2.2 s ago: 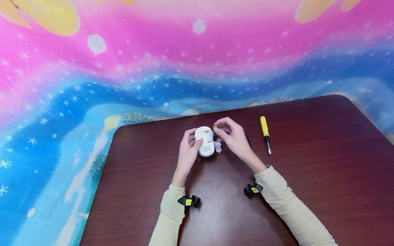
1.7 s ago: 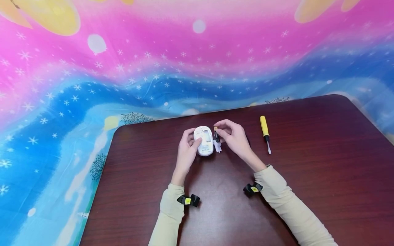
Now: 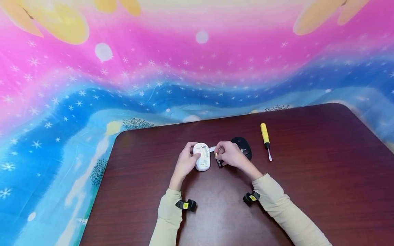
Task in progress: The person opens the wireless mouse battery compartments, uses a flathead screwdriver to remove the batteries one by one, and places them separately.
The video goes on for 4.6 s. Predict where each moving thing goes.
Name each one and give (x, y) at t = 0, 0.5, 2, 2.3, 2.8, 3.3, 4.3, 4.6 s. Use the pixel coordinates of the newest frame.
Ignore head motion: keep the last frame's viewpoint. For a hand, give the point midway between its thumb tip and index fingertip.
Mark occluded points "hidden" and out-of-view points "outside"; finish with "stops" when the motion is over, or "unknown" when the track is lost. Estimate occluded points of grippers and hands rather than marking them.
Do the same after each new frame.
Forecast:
left hand: (201, 149) (199, 150) (233, 145) (239, 148) (242, 150) stops
right hand: (218, 156) (219, 158) (246, 146) (248, 147) (247, 150) stops

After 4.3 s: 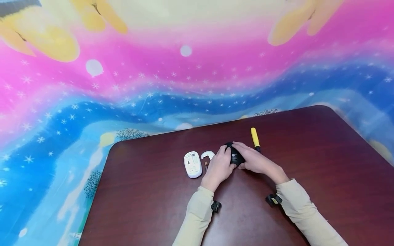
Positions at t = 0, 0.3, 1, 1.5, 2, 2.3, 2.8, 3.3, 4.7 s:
left hand: (234, 155) (235, 155) (235, 155) (232, 156) (232, 152) (234, 151) (233, 151) (233, 153) (233, 146)
right hand: (238, 155) (238, 155) (237, 155) (236, 156) (234, 150) (235, 147) (235, 147) (236, 149) (238, 143)

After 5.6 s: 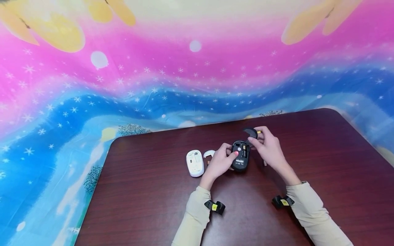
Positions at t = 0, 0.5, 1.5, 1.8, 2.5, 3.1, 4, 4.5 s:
black wireless mouse: (240, 156) (234, 146) stops
black battery cover: (251, 133) (250, 142) (248, 153) stops
yellow-handled screwdriver: (259, 133) (259, 133) (259, 133) (259, 133) (259, 133) (259, 133) (261, 147) (261, 149)
black and copper battery: (244, 151) (238, 141) (237, 141) (238, 141) (238, 142) stops
left hand: (239, 150) (232, 143) (232, 142) (232, 142) (233, 143) (233, 143) (233, 142) (232, 140)
right hand: (253, 134) (252, 142) (251, 148) (253, 144) (268, 137) (265, 144) (265, 150) (265, 152)

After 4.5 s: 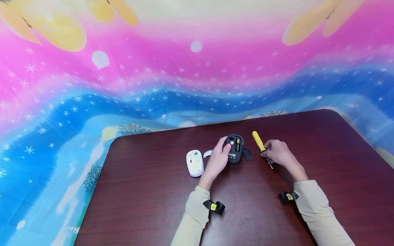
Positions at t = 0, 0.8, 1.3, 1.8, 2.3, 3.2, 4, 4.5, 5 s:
black wireless mouse: (235, 149) (236, 153) (239, 156) (241, 158) (242, 158) (246, 160) (237, 153) stops
yellow-handled screwdriver: (262, 148) (268, 133) (273, 128) (267, 132) (259, 135) (271, 126) (268, 140) (271, 146) (273, 148)
black and copper battery: (238, 145) (240, 148) (243, 151) (244, 152) (244, 154) (249, 156) (241, 148) stops
left hand: (232, 140) (235, 144) (239, 147) (240, 148) (241, 149) (245, 150) (236, 145) stops
right hand: (265, 152) (265, 138) (263, 132) (258, 133) (252, 135) (258, 131) (265, 144) (270, 149) (274, 153)

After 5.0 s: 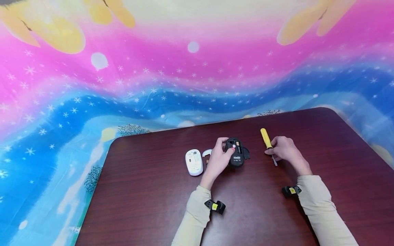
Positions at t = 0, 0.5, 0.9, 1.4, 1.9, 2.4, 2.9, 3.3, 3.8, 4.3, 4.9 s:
black and copper battery: (239, 147) (238, 147) (237, 145) (236, 144) (235, 145) (237, 146) (238, 146) (238, 145) (240, 145) (248, 144) (253, 154)
right hand: (271, 151) (261, 134) (244, 137) (240, 142) (239, 144) (242, 146) (241, 144) (241, 143) (242, 140) (250, 136) (254, 148)

